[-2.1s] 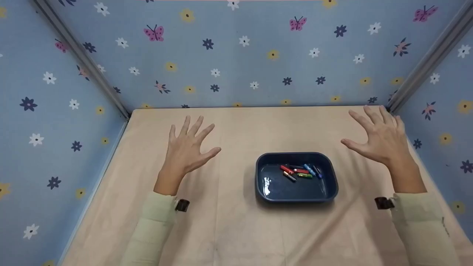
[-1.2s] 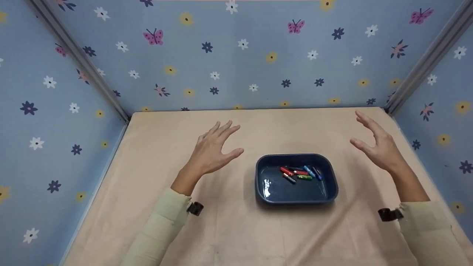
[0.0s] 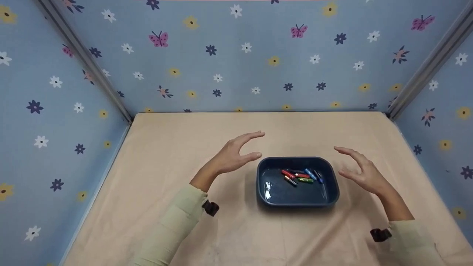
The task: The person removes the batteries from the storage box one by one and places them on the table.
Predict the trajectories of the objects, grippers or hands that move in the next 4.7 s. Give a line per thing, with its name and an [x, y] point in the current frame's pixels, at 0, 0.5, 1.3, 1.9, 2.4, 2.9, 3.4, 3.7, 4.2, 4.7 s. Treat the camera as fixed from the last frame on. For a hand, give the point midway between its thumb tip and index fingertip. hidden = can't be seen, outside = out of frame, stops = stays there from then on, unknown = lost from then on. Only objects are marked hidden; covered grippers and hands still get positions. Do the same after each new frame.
left hand: [257, 141] [268, 145] [271, 148] [275, 157] [284, 163] [287, 168] [287, 174] [286, 176] [286, 180] [285, 181]
right hand: [331, 156] [330, 165] [326, 170] stops

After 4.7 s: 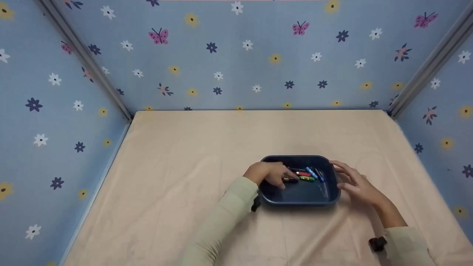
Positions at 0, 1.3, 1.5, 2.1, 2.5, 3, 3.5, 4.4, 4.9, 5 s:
black and gold battery: [290, 180] [289, 183] [288, 182] [287, 182] [286, 181] [287, 180] [290, 178] [286, 168] [266, 162] [261, 162]
left hand: [286, 180] [285, 181] [283, 179] [282, 178] [281, 177] [282, 177] [285, 176] [281, 165] [262, 160] [256, 160]

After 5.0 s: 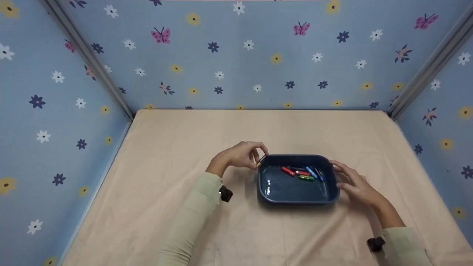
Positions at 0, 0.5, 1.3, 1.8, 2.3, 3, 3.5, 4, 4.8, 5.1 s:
black and gold battery: [261, 160] [240, 161] [236, 156] [239, 165] [240, 174] stops
left hand: [256, 159] [235, 160] [231, 155] [234, 163] [235, 171] [236, 169] [242, 160] [252, 161] [278, 166] [282, 166]

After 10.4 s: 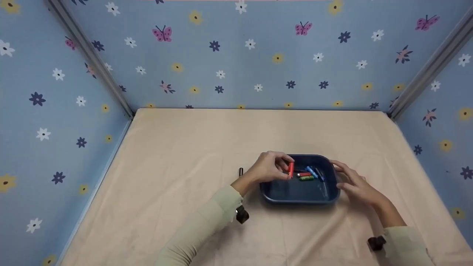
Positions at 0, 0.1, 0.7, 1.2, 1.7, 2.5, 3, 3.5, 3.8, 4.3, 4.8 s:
red battery: [291, 170] [290, 169] [270, 161] [251, 159] [236, 160] [236, 170] [237, 174] stops
left hand: [286, 167] [285, 167] [266, 158] [246, 157] [231, 157] [231, 167] [231, 171] stops

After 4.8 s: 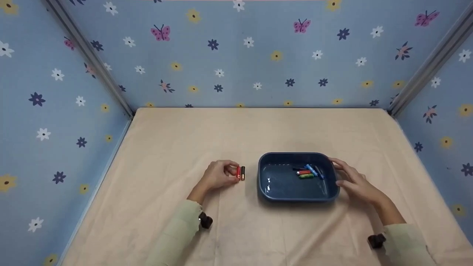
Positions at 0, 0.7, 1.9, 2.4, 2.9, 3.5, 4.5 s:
left hand: [234, 170] [232, 163] [246, 158] [259, 159] [271, 161] [287, 162] [293, 164]

